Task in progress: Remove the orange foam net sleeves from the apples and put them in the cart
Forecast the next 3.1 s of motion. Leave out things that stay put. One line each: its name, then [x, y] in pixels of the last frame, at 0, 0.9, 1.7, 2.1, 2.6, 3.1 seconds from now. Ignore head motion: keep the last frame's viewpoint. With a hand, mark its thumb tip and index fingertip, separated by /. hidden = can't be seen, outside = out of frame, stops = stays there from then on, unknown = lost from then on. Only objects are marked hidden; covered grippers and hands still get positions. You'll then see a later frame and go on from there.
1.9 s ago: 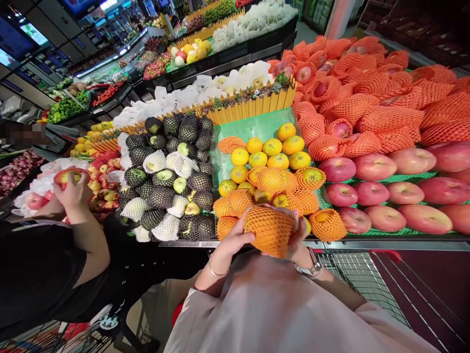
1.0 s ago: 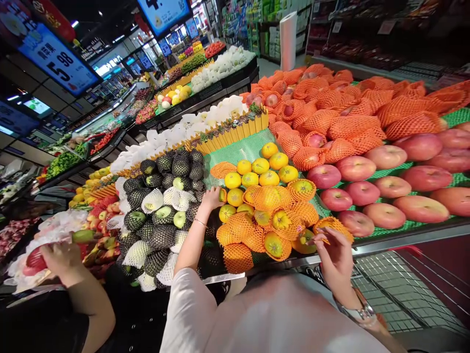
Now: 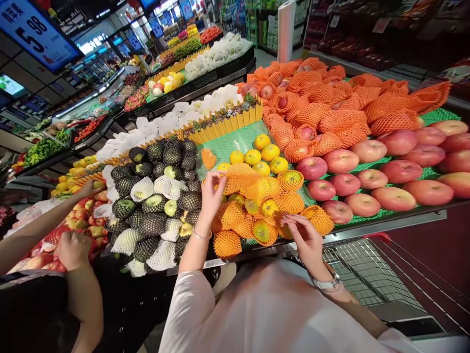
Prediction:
orange foam net sleeve: [239, 179] [248, 235] [250, 226] [254, 244] [261, 248] [270, 227]
left hand: [225, 178]/[222, 180] [232, 232]/[230, 231] [245, 236]/[231, 214] [251, 250]/[245, 223] [258, 277]/[249, 232] [213, 208]/[210, 199]
right hand: [290, 225]/[286, 219] [261, 226]/[258, 226] [258, 227]/[259, 229] [256, 239]/[253, 245] [261, 249]/[253, 244] [271, 238]/[268, 228]

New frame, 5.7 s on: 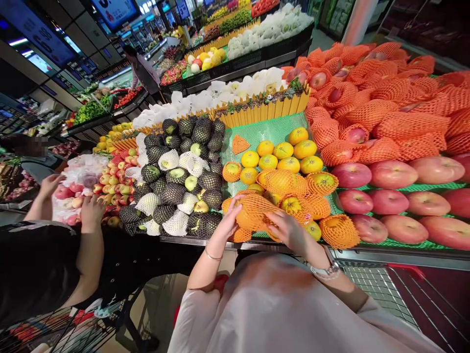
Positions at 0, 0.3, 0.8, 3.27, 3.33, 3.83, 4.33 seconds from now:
orange foam net sleeve: [255, 212] [255, 216] [258, 219] [234, 187] stops
orange foam net sleeve: [240, 144] [240, 144] [240, 144] [240, 144] [240, 144] [239, 140] [290, 210]
yellow-orange citrus fruit: [250, 211] [253, 215] [256, 219] [236, 184] stops
left hand: [243, 204]/[246, 198] [238, 202]/[249, 204] [247, 218]/[247, 204] [234, 171]/[235, 163] [233, 158]/[233, 150] [238, 146]/[235, 146] [266, 213]/[275, 214]
right hand: [269, 223]/[256, 219] [274, 216]/[264, 211] [279, 229]/[263, 213] unknown

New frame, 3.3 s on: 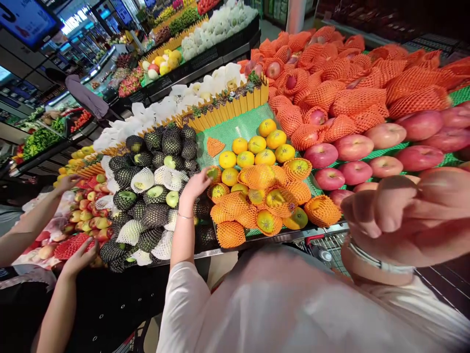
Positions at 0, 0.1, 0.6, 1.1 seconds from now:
orange foam net sleeve: [214, 147] [214, 147] [212, 144] [273, 211]
left hand: [214, 178]/[213, 169] [209, 165]/[208, 156] [212, 150]/[210, 150] [252, 218]/[261, 217]

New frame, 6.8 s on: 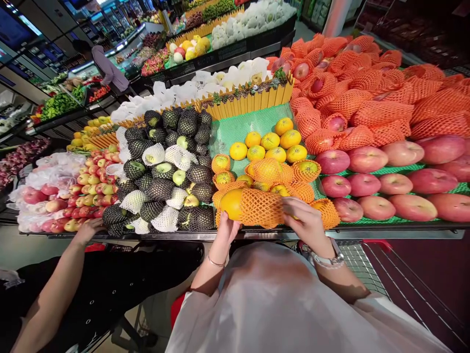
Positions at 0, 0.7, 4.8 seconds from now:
orange foam net sleeve: [261, 208] [257, 216] [240, 165]
yellow-orange citrus fruit: [234, 204] [253, 215] [240, 162]
left hand: [227, 210]/[235, 199] [235, 212]/[239, 202] [250, 167]/[250, 156]
right hand: [283, 212]/[278, 219] [276, 226]/[260, 218] [468, 255]/[444, 250]

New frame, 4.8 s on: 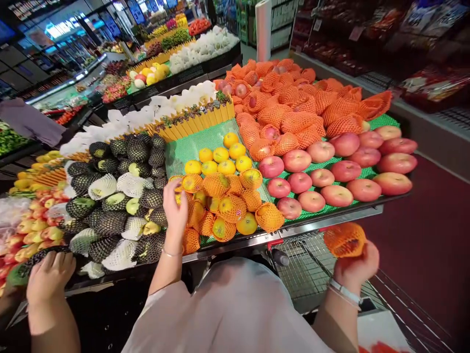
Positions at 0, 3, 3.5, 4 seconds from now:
orange foam net sleeve: [344, 240] [297, 227] [233, 226] [219, 234]
yellow-orange citrus fruit: [227, 168] [208, 152] [198, 224] [196, 238]
left hand: [185, 192]/[184, 181] [216, 156]/[212, 143] [187, 218]/[198, 209] [199, 239]/[204, 221]
right hand: [365, 237]/[354, 236] [287, 233]/[293, 217] [233, 238]/[232, 239] [226, 245]/[213, 238]

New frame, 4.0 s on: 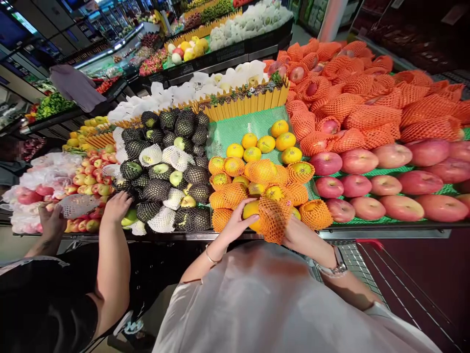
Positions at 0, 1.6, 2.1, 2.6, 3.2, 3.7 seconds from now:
orange foam net sleeve: [274, 216] [264, 221] [261, 214] [249, 208] [223, 168] [224, 169]
yellow-orange citrus fruit: [255, 215] [261, 220] [262, 213] [252, 204] [227, 168] [228, 171]
right hand: [277, 228]/[263, 219] [283, 228]/[263, 212] [276, 221]/[268, 206] [271, 217]/[267, 209] [315, 232]/[315, 213] [346, 298]/[349, 291]

